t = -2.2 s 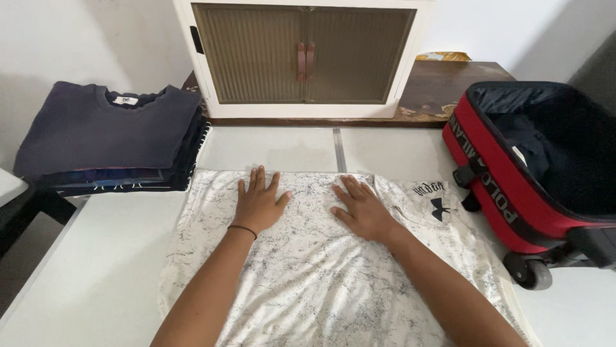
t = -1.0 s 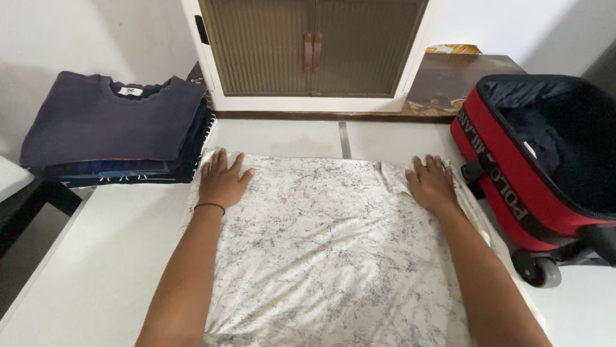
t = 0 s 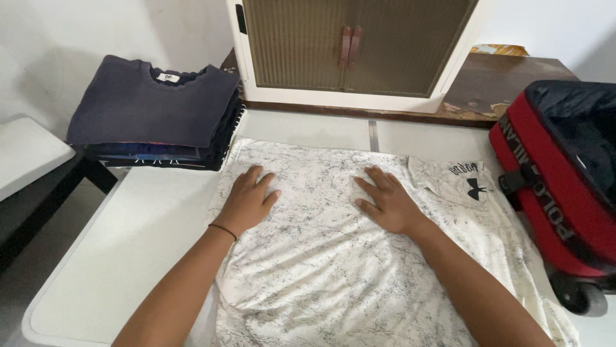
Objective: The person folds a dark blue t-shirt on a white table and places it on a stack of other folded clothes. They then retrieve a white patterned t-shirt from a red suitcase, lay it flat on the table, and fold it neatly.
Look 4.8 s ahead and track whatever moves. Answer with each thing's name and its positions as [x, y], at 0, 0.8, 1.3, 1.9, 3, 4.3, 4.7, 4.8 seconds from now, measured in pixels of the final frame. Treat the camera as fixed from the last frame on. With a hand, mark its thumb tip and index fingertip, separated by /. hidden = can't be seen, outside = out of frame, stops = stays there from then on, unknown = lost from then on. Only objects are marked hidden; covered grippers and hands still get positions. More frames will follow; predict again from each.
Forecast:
white patterned t-shirt: [361, 251] [346, 247] [346, 248] [347, 248] [360, 253] stops
left hand: [277, 193]/[272, 176] [224, 211]/[214, 216] [209, 212]/[208, 202] [175, 250]/[172, 229] [334, 170]/[325, 158] [303, 163]/[296, 146] [293, 162]/[287, 144] [293, 162]/[287, 145]
right hand: [356, 202]/[357, 177] [237, 216]/[234, 195] [240, 212]/[238, 195] [241, 213]/[238, 195] [363, 192]/[366, 170] [356, 174]/[372, 152] [322, 207]/[334, 178] [322, 210]/[334, 181]

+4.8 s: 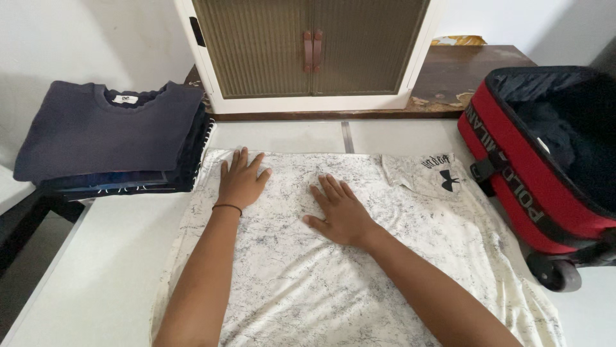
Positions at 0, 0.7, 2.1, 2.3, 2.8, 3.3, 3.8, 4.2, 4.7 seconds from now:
white patterned t-shirt: [343, 253] [340, 252] [345, 264] [345, 266] [344, 267] [344, 267] [341, 269] [342, 269] [348, 267]
left hand: [269, 170]/[261, 153] [263, 168]/[256, 154] [220, 201]/[217, 200] [219, 202]/[217, 201] [274, 198]/[271, 194] [319, 211]/[308, 182] [261, 194]/[246, 174] [264, 194]/[245, 172] [288, 201]/[267, 179]
right hand: [302, 217]/[312, 185] [405, 162]/[398, 144] [442, 211]/[445, 202] [444, 219]/[445, 211] [393, 195]/[397, 190] [337, 214]/[329, 190] [395, 206]/[407, 174] [425, 196]/[443, 171] [380, 205]/[389, 180]

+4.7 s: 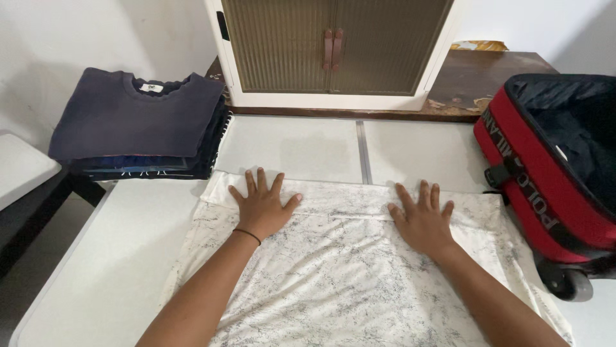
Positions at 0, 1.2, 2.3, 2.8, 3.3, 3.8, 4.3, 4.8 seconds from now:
white patterned t-shirt: [354, 266] [353, 253] stops
left hand: [300, 197]/[280, 175] [265, 173]/[252, 156] [234, 178]/[233, 179] [229, 187]/[226, 190] [275, 195]/[271, 175] [274, 201]/[257, 172] [273, 202]/[254, 171] [313, 192]/[307, 170]
right hand: [390, 207]/[400, 184] [428, 182]/[443, 161] [459, 187]/[455, 181] [456, 189]/[452, 187] [402, 185]/[401, 172] [349, 197]/[346, 174] [429, 184]/[446, 162] [357, 187]/[360, 165]

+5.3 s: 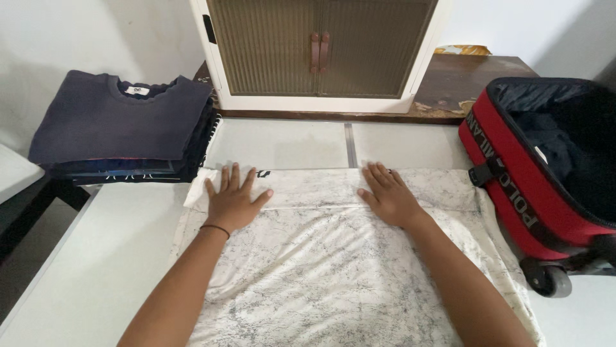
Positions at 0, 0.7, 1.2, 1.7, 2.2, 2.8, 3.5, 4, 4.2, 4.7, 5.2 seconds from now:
white patterned t-shirt: [345, 257] [345, 242] [342, 228] [337, 218] [339, 195] [340, 182] [342, 184] [341, 186] stops
left hand: [270, 191]/[253, 168] [275, 173]/[258, 151] [270, 158]/[252, 137] [276, 158]/[263, 142] [282, 137]/[269, 123] [317, 152]/[305, 135] [237, 184]/[225, 185] [211, 201]/[202, 199] [211, 190]/[205, 189] [216, 205]/[205, 184] [200, 220]/[181, 202]
right hand: [359, 190]/[366, 166] [389, 175]/[398, 153] [410, 160]/[425, 142] [390, 157]/[404, 150] [391, 136]/[403, 125] [348, 154]/[358, 134] [302, 184]/[300, 162] [231, 207]/[226, 193] [233, 202]/[229, 189] [243, 192]/[239, 179] [244, 193]/[241, 178]

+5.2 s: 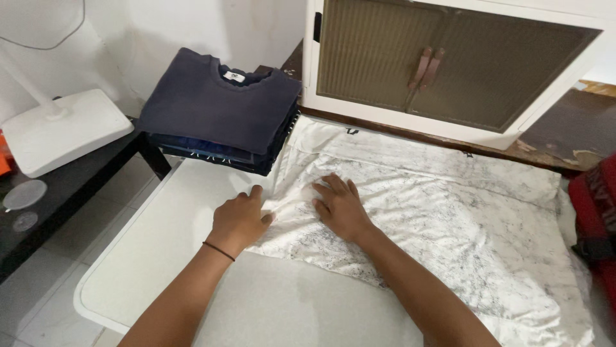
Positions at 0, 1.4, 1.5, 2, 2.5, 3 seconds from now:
left hand: [270, 218]/[256, 195] [346, 190]/[343, 169] [347, 191]/[342, 165] [348, 192]/[334, 159] [345, 161]/[335, 143] [344, 163]/[334, 144]
right hand: [316, 202]/[315, 185] [380, 194]/[384, 180] [380, 193]/[388, 176] [407, 193]/[416, 176] [438, 184]/[452, 171] [437, 184]/[451, 171]

